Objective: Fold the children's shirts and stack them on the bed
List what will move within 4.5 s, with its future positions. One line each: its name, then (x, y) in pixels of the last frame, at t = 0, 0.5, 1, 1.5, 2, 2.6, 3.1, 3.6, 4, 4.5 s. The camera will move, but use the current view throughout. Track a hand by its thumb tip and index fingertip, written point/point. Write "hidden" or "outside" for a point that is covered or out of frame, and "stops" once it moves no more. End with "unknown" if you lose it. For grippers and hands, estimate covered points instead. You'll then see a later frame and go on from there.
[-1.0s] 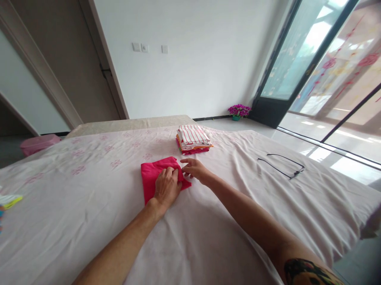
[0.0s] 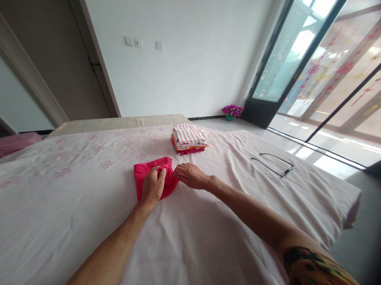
pinkish-red child's shirt: (156, 177) (155, 177) (159, 179) (158, 178) (159, 179) (157, 180) (157, 181) (163, 162) (189, 125) (190, 131)
left hand: (163, 168)/(166, 169) (180, 181)/(178, 174) (160, 173)/(159, 166) (159, 177)/(155, 168) (162, 179)/(158, 166) (142, 175)/(136, 166) (146, 177)/(142, 180) (152, 156)/(149, 155) (182, 127)/(176, 122) (183, 132)/(177, 125)
right hand: (177, 177)/(174, 179) (182, 165)/(179, 164) (170, 166)/(167, 156) (170, 171)/(173, 162) (171, 169)/(172, 161) (174, 168)/(173, 165) (167, 170)/(171, 169) unknown

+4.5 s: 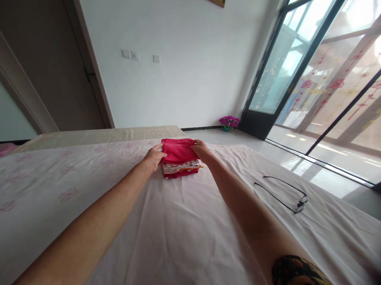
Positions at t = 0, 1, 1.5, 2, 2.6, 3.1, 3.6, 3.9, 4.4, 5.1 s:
left hand: (170, 153)/(164, 142) (112, 189)/(115, 179) unknown
right hand: (191, 147)/(189, 141) (167, 152)/(165, 147) (111, 229)/(118, 207) (106, 258)/(113, 230) (110, 253)/(113, 229) (116, 246)/(117, 224) (115, 245)/(115, 225) (122, 235)/(123, 215) (119, 240)/(120, 217) (135, 217)/(135, 213)

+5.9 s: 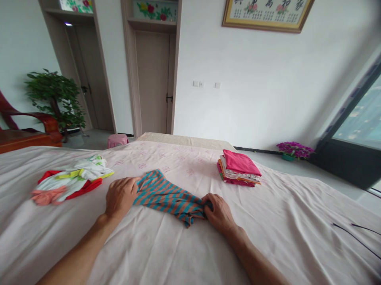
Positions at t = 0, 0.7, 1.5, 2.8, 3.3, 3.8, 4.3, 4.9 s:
teal and orange striped shirt: (166, 197) (164, 197) (172, 134) (171, 190) stops
left hand: (135, 184)/(139, 180) (150, 174)/(145, 177) (128, 112)/(129, 110) unknown
right hand: (209, 209)/(204, 204) (211, 208)/(210, 205) (221, 132)/(219, 126) (230, 210)/(226, 212) (218, 197)/(218, 200) (216, 184)/(215, 187) (211, 181)/(211, 182) (203, 177)/(202, 172)

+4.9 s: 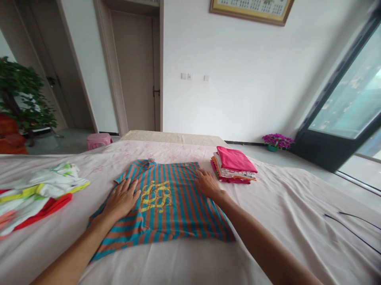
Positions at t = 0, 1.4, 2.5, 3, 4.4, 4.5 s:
left hand: (137, 192)/(136, 181) (143, 165)/(144, 167) (140, 164)/(140, 159) (151, 165)/(150, 157) (119, 201)/(125, 192) (112, 206)/(120, 198)
right hand: (197, 179)/(196, 172) (192, 175)/(194, 168) (194, 174)/(193, 169) (189, 176)/(188, 171) (202, 190)/(203, 180) (202, 192)/(204, 181)

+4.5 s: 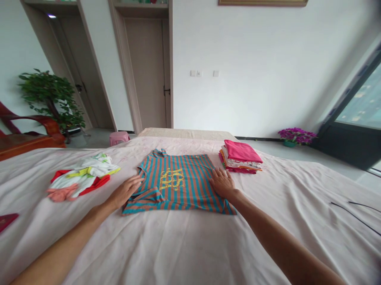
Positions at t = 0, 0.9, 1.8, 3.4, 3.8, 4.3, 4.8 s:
left hand: (140, 183)/(145, 180) (135, 186)/(139, 194) (131, 176)/(130, 176) unknown
right hand: (210, 178)/(212, 170) (216, 189)/(215, 181) unknown

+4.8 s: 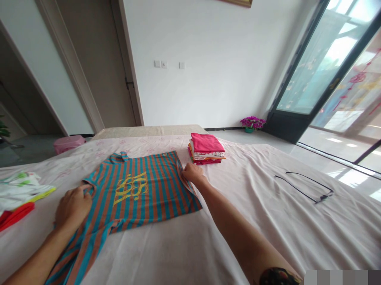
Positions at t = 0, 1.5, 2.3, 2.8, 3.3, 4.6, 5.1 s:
teal and orange striped shirt: (138, 192) (138, 192) (137, 192) (137, 192) hidden (129, 193) (133, 188)
left hand: (87, 191)/(89, 187) (97, 187)/(100, 179) (104, 194)/(108, 185) unknown
right hand: (185, 171)/(186, 171) (195, 166)/(194, 166) (188, 171)/(188, 173) (197, 203)/(189, 203) (195, 185)/(189, 186) (126, 221)/(114, 215) (108, 205)/(108, 207)

